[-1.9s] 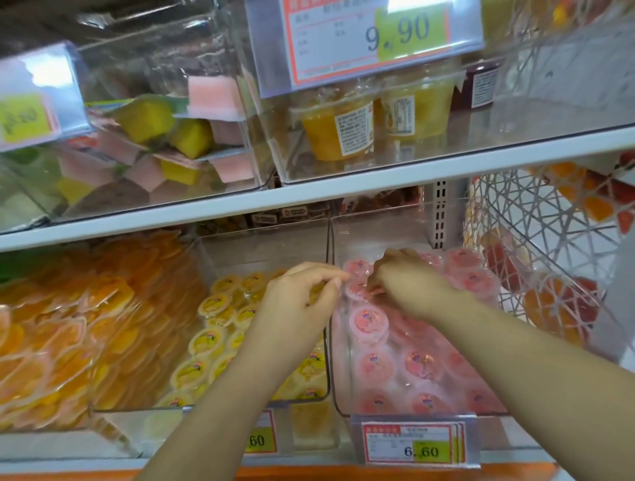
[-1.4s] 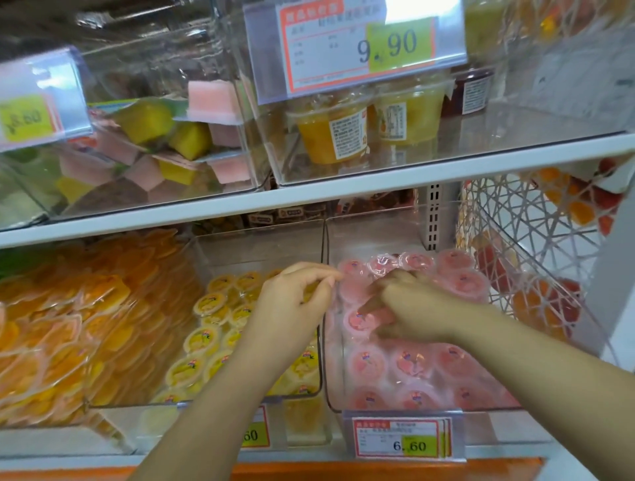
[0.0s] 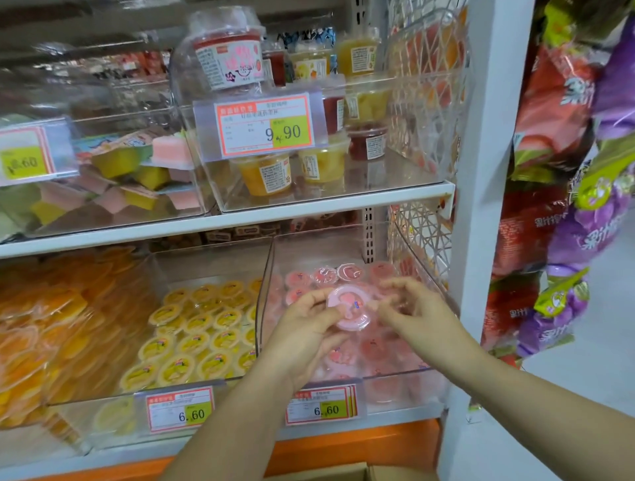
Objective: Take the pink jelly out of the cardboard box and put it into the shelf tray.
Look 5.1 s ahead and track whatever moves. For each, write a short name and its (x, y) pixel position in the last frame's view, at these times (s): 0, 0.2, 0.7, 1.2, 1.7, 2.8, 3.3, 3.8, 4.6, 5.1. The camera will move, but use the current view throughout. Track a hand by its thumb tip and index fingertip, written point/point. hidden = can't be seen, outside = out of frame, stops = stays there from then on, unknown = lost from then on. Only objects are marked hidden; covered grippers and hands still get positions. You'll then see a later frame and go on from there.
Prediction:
pink jelly cup: (350, 306) (356, 306) (369, 315) (367, 313) (365, 313) hidden hidden hidden hidden hidden
left hand: (346, 308)/(346, 294) (354, 305)/(350, 291) (311, 334)/(339, 305) (312, 341)/(343, 303) (310, 341)/(343, 303) outside outside outside outside outside
right hand: (365, 306)/(371, 288) (362, 313)/(366, 307) (388, 315)/(383, 310) (381, 323)/(362, 305) (368, 322)/(357, 307) outside outside outside outside outside

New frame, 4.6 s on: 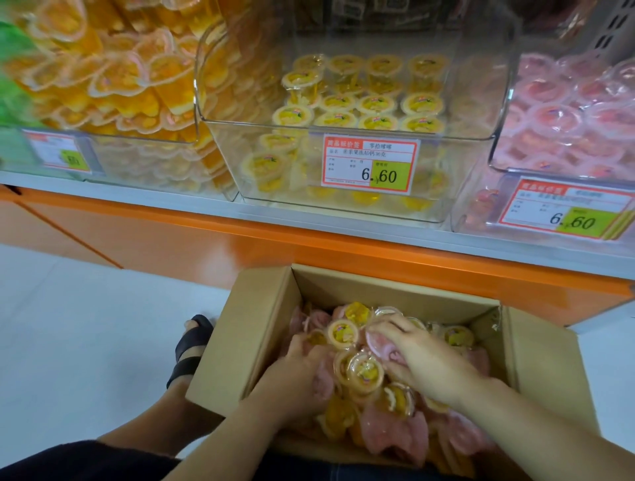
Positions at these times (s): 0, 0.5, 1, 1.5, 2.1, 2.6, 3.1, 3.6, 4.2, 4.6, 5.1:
pink jelly cup: (384, 345) (381, 362) (394, 354) (401, 347) outside outside outside (616, 136) outside outside outside
pink jelly cup: (322, 382) (325, 365) (327, 350) (326, 354) (455, 263) (616, 116) outside hidden hidden hidden hidden
pink jelly cup: hidden hidden hidden (409, 374) outside outside outside hidden hidden hidden hidden
left hand: (333, 392)/(338, 343) (330, 350)/(336, 320) (336, 359)/(340, 341) (331, 354)/(335, 343) (502, 278)/(521, 271) (630, 146)/outside outside (580, 97)/(623, 96) outside outside outside
right hand: (376, 355)/(361, 324) (384, 369)/(355, 348) (385, 366)/(367, 336) (385, 362)/(370, 330) (619, 330)/(580, 225) outside/(622, 103) outside (631, 159)/(625, 98) outside outside outside

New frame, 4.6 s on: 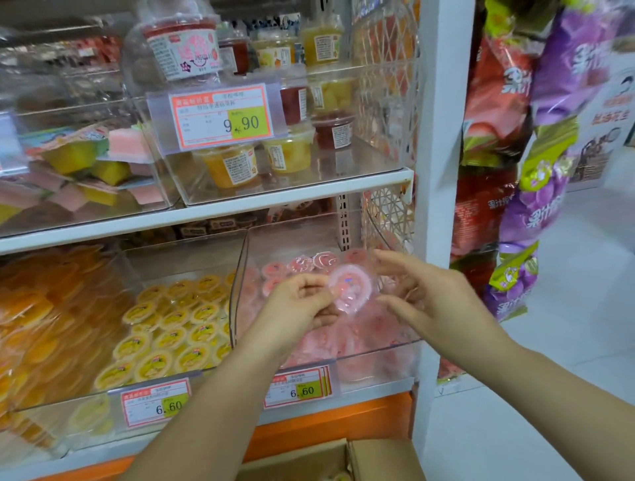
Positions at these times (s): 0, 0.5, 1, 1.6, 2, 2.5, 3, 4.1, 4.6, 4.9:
pink jelly cup: hidden hidden hidden hidden (347, 330) (368, 317) (381, 315) (378, 312) hidden hidden
left hand: (336, 292)/(333, 285) (356, 288)/(357, 277) (363, 298)/(361, 278) (347, 295)/(374, 283) (331, 315)/(357, 313) (356, 305)/(357, 304) (361, 310)/(372, 294) (365, 320)/(371, 319) (352, 324)/(367, 316) (338, 316)/(353, 300)
right hand: (378, 299)/(366, 252) (422, 287)/(417, 280) (422, 287)/(418, 284) (419, 289)/(417, 285) (408, 303)/(398, 300) (413, 320)/(393, 312) (411, 320)/(394, 313) (412, 331)/(379, 317) (390, 327)/(371, 299) (392, 323)/(366, 291)

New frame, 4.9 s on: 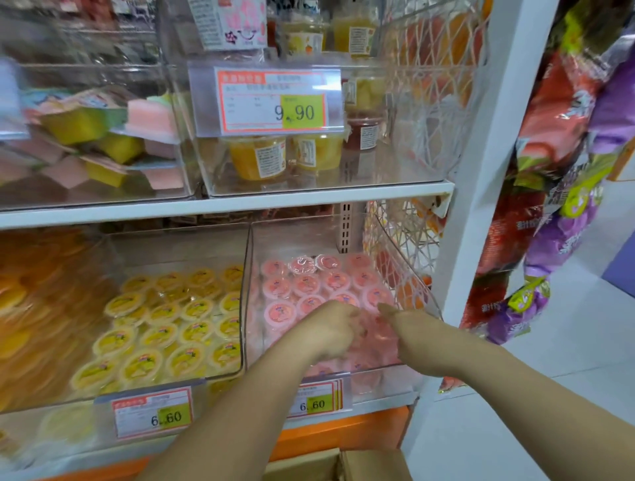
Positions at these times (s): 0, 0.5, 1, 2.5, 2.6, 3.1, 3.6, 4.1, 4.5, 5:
pink jelly cup: hidden (305, 342) (329, 294) (356, 330) stops
pink jelly cup: hidden hidden hidden (320, 354) (320, 353) (313, 315) (318, 302) (321, 328) (317, 331) (318, 333)
left hand: (348, 325)/(361, 308) (275, 310)/(300, 299) (314, 287)/(315, 283) (306, 342)/(315, 321) (319, 352)/(318, 332) (315, 320)/(320, 303) (301, 278)/(328, 297) (314, 320)/(306, 301) (309, 329)/(294, 308) (313, 343)/(322, 309)
right hand: (403, 336)/(375, 300) (297, 364)/(295, 346) (340, 310)/(346, 310) (353, 341)/(349, 330) (355, 340)/(345, 327) (350, 330)/(343, 324) (329, 299)/(337, 302) (358, 330)/(346, 305) (372, 337)/(355, 318) (399, 334)/(348, 323)

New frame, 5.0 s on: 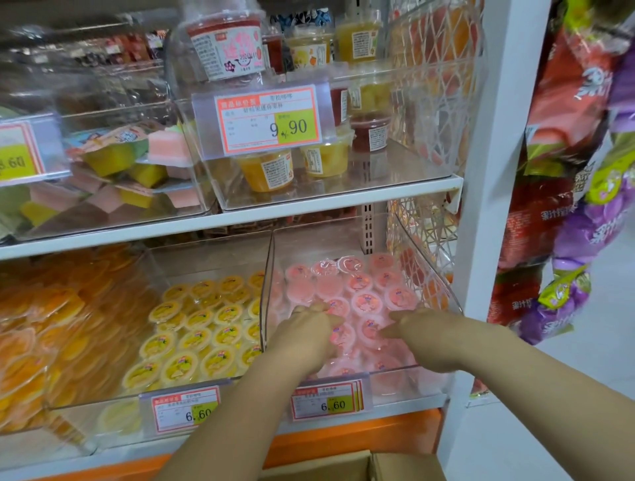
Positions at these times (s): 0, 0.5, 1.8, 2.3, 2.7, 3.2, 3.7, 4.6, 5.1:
pink jelly cup: hidden hidden outside outside outside outside outside outside (261, 401)
pink jelly cup: hidden hidden outside outside outside outside outside outside (320, 385)
left hand: (335, 345)/(344, 311) (344, 328)/(361, 295) outside unknown
right hand: (422, 335)/(369, 324) (399, 331)/(364, 313) outside unknown

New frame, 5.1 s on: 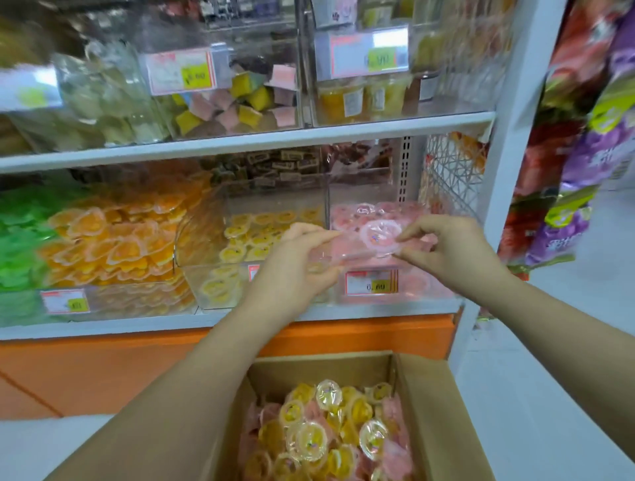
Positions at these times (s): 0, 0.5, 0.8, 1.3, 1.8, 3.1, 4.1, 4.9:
pink jelly cup: (337, 250) (350, 225) (357, 212) (366, 194) (355, 225) (363, 216) (352, 198) hidden
pink jelly cup: (381, 235) (391, 205) (388, 199) hidden hidden hidden hidden hidden
left hand: (339, 269)/(341, 232) (348, 215)/(361, 206) (351, 214)/(360, 207) (358, 196)/(362, 189) (352, 197)/(361, 193) (333, 203)/(344, 209) (332, 204)/(343, 211) (368, 203)/(376, 194)
right hand: (395, 254)/(399, 245) (403, 219)/(398, 215) (400, 211)/(396, 204) (378, 212)/(377, 196) (364, 233)/(371, 235) (375, 209)/(374, 209) (363, 252)/(352, 249) (375, 229)/(379, 205)

